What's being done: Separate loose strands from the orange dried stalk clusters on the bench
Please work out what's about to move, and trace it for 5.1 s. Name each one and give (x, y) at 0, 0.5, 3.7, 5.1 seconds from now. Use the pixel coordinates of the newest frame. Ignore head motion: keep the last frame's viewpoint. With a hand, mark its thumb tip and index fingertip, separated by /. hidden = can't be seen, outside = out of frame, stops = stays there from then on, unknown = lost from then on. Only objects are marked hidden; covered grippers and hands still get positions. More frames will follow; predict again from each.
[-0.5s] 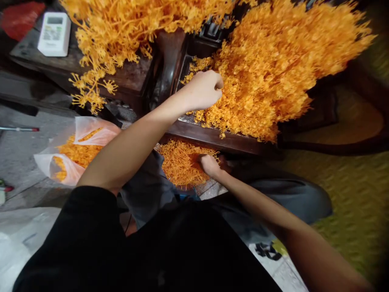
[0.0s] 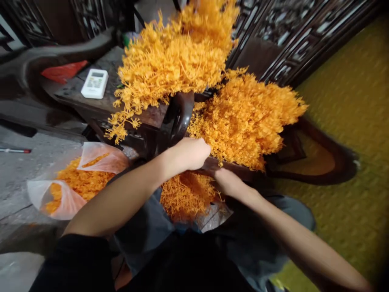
orange branching stalk with tufts: hidden (197, 20) (259, 80) (289, 156)
left hand: (202, 155)/(202, 156) (218, 92)/(218, 91) unknown
right hand: (214, 171)/(207, 166) (205, 36)/outside outside/(362, 9) (291, 134)/(278, 136)

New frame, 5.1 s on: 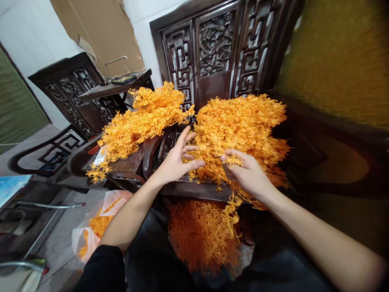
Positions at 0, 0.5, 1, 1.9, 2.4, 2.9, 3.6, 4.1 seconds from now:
orange branching stalk with tufts: (230, 178) (235, 191) (240, 205) (221, 177) (220, 183) (218, 167) (206, 175) (210, 173)
left hand: (205, 162)/(193, 130) (184, 148)/(188, 150) (191, 141)/(187, 150) (215, 159)/(213, 169) (214, 169)/(199, 176) (211, 162)/(202, 160) (210, 162)/(195, 171) (218, 168)/(203, 171)

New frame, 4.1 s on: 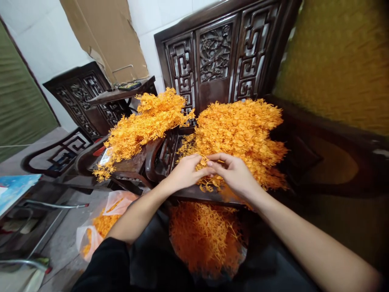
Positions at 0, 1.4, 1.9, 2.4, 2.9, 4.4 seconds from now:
orange branching stalk with tufts: (208, 172) (251, 172) (221, 173) (225, 175) (233, 177) (228, 168)
right hand: (204, 164)/(204, 159) (253, 151)/(254, 154) (225, 150)/(229, 154) (218, 169)/(233, 167) (233, 174)/(241, 175) (230, 148)/(238, 153)

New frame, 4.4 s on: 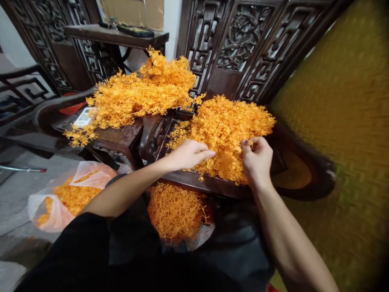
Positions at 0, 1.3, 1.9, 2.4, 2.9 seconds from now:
orange branching stalk with tufts: (230, 161) (247, 158) (229, 165) (229, 195) (232, 193)
right hand: (235, 143)/(239, 149) (253, 143)/(247, 145) (242, 147)/(234, 156) (222, 192)/(228, 202) (220, 184)/(221, 187)

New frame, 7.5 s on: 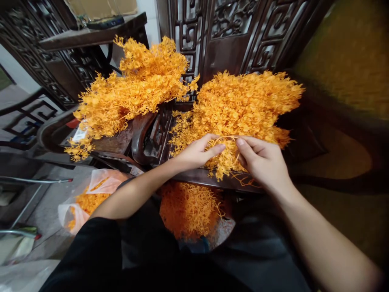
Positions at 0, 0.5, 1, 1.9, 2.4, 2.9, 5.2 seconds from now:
orange branching stalk with tufts: (229, 154) (226, 152) (217, 156) (203, 163) (213, 171) (251, 185) (274, 148)
left hand: (226, 146)/(221, 141) (206, 142)/(194, 151) (184, 123)/(185, 128) (198, 152)/(201, 154) (201, 161)/(190, 172) (190, 138)/(193, 132) (188, 136)/(188, 142)
right hand: (233, 139)/(233, 153) (231, 140)/(238, 141) unknown

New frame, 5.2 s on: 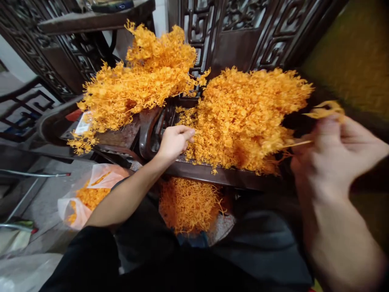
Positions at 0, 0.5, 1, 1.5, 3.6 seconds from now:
orange branching stalk with tufts: (286, 146) (273, 157) (269, 155) (268, 153) (258, 159)
left hand: (196, 132)/(197, 138) (193, 119)/(193, 122) (244, 167)/(237, 169) (184, 138)/(182, 137) (195, 128)/(192, 116)
right hand: (322, 118)/(303, 122) (291, 134)/(281, 134) (294, 132)/(280, 128) (321, 117)/(294, 116) (280, 137)/(268, 155)

